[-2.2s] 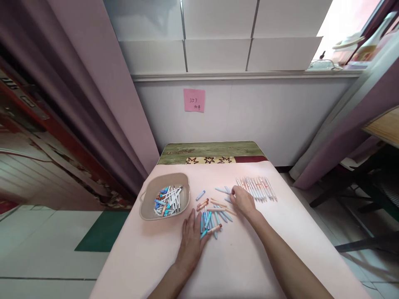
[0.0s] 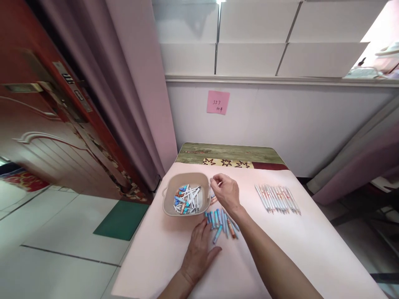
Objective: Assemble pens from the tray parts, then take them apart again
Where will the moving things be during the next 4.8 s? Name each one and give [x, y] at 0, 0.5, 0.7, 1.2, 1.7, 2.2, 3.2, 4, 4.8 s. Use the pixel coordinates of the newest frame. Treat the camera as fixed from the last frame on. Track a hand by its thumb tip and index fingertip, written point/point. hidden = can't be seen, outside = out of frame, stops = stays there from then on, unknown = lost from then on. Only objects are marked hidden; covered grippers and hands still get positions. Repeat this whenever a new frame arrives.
pile of blue and peach pen barrels: [221, 221] [224, 218] [222, 214] [220, 215] [219, 218] [216, 215] [214, 220] [208, 215] [208, 215]
small blue-violet pen cap: [216, 194] [216, 194] [216, 194] [216, 194] [216, 194] [216, 194] [216, 194] [209, 169] hidden
left hand: [215, 245]/[212, 223] [216, 236]/[218, 222] [214, 226]/[217, 218] [210, 228]/[214, 218] [220, 239]/[218, 219] [223, 237]/[229, 221] [180, 217]/[187, 212] [189, 238]/[193, 225] [186, 189]/[181, 193]
right hand: [213, 180]/[212, 181] [238, 211]/[242, 206] [230, 213]/[234, 209] [228, 205]/[230, 200] [212, 197]/[211, 193] [219, 200]/[216, 201] [218, 258]/[223, 214] [211, 172]/[210, 167] [219, 201]/[216, 200]

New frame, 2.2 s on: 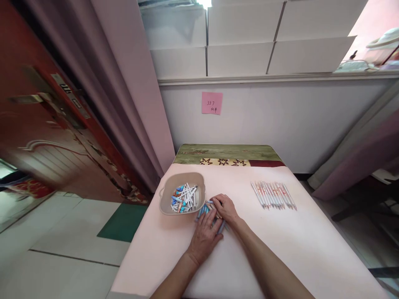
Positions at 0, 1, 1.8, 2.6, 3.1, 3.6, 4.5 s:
small blue-violet pen cap: [211, 191] [211, 191] [204, 167] hidden hidden hidden hidden
bunch of white pen refills: [189, 196] [189, 196] [189, 196] [183, 198] [189, 189] [178, 185] [174, 193]
left hand: [218, 235]/[223, 219] [174, 216]/[182, 211] [185, 237]/[188, 223] [182, 189]/[178, 193] [188, 190]/[184, 187] [181, 182]/[181, 181] [173, 178]/[174, 178]
right hand: [214, 199]/[211, 200] [213, 255]/[217, 212] [207, 172]/[206, 167] [213, 200]/[212, 199] stops

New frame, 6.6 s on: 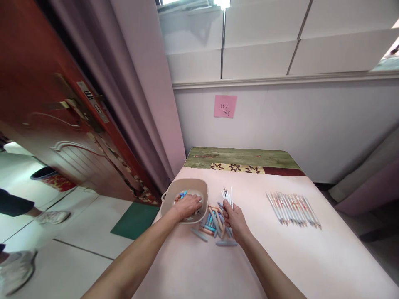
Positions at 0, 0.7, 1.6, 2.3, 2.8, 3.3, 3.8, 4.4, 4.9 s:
pile of blue and peach pen barrels: [215, 223] [215, 223] [215, 223] [215, 223] [215, 223] [215, 223] [215, 223] [222, 220] [217, 219]
bunch of white pen refills: [228, 198] [228, 197] [221, 183] [215, 196] [222, 197] stops
left hand: [197, 208]/[198, 211] [189, 196]/[194, 197] [203, 187]/[200, 183] [171, 212]/[169, 208] [166, 201]/[167, 197] unknown
right hand: [224, 200]/[225, 209] [222, 199]/[222, 206] [221, 188]/[221, 193] [220, 201]/[222, 197] [231, 195]/[230, 193] [246, 214]/[244, 219] [274, 220]/[270, 223] [255, 245]/[256, 226] [229, 229]/[231, 215]

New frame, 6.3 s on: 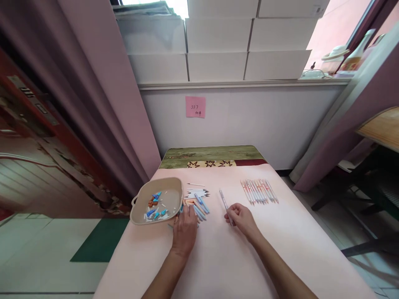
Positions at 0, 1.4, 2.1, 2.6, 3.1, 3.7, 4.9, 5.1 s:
pale lavender pen: [226, 208] [220, 227] [227, 221] [225, 220] [217, 228] [220, 226] [212, 220] [204, 224]
left hand: [195, 214]/[197, 211] [214, 219]/[211, 219] [200, 242]/[206, 241] [191, 212]/[195, 211] [215, 222]/[214, 219] [213, 217]/[210, 218] [217, 217]/[215, 219] [209, 227]/[208, 229]
right hand: [227, 210]/[228, 214] [223, 232]/[226, 230] [230, 227]/[228, 230] [229, 230]/[226, 231] [227, 229]/[222, 242] [229, 232]/[228, 232] [234, 222]/[233, 225] [234, 222]/[233, 224]

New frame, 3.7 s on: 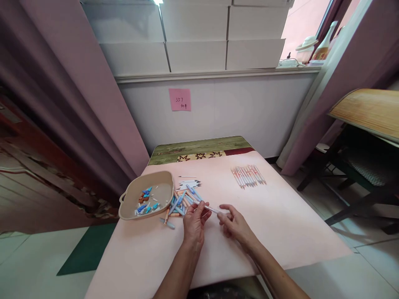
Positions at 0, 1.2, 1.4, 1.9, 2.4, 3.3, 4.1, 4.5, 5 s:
pale lavender pen: [211, 209] [203, 205] [195, 210] [201, 210] [205, 215] stops
pale peach pen: [236, 179] [236, 179] [236, 179] [235, 175] [227, 181] [210, 204] [212, 205] [208, 204] [188, 198]
left hand: [204, 202]/[201, 204] [208, 203]/[206, 206] [201, 213]/[200, 215] [203, 212]/[204, 215] [196, 207]/[196, 206] [207, 197]/[206, 198] [205, 198]/[204, 200] [203, 198]/[201, 200] [193, 195]/[191, 196]
right hand: [219, 213]/[220, 215] [225, 206]/[225, 209] [225, 205]/[224, 208] [239, 181]/[241, 182] [234, 186]/[234, 188] [219, 200]/[215, 215] [214, 211]/[218, 209] [215, 208]/[217, 212] [226, 205]/[227, 206]

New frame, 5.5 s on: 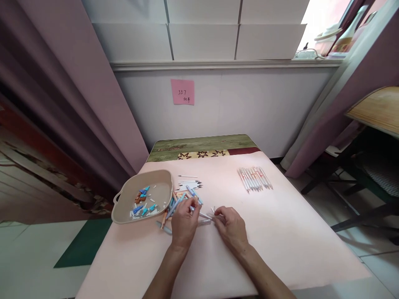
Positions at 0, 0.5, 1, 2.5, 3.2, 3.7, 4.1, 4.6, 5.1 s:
pale peach pen: [192, 208] [207, 207] [205, 221] hidden hidden hidden hidden hidden hidden
pale pink pen: [243, 180] [244, 176] [215, 195] [215, 211] [197, 197] [205, 196] [207, 199] stops
white pen refill: hidden hidden hidden hidden [219, 207] [225, 204] [224, 214] hidden hidden
left hand: [201, 205]/[200, 204] [204, 210]/[205, 209] [206, 201]/[205, 196] [212, 201]/[209, 203] [204, 197]/[202, 199] [204, 201]/[203, 205] [207, 202]/[204, 205] [216, 215]/[226, 213] [207, 227]/[217, 224]
right hand: [216, 219]/[215, 217] [245, 186]/[249, 187] [225, 202]/[225, 206] [222, 206]/[218, 219] [224, 211]/[226, 208] [233, 211]/[234, 213] [237, 225]/[239, 230] [231, 222]/[234, 230] [227, 210]/[227, 215]

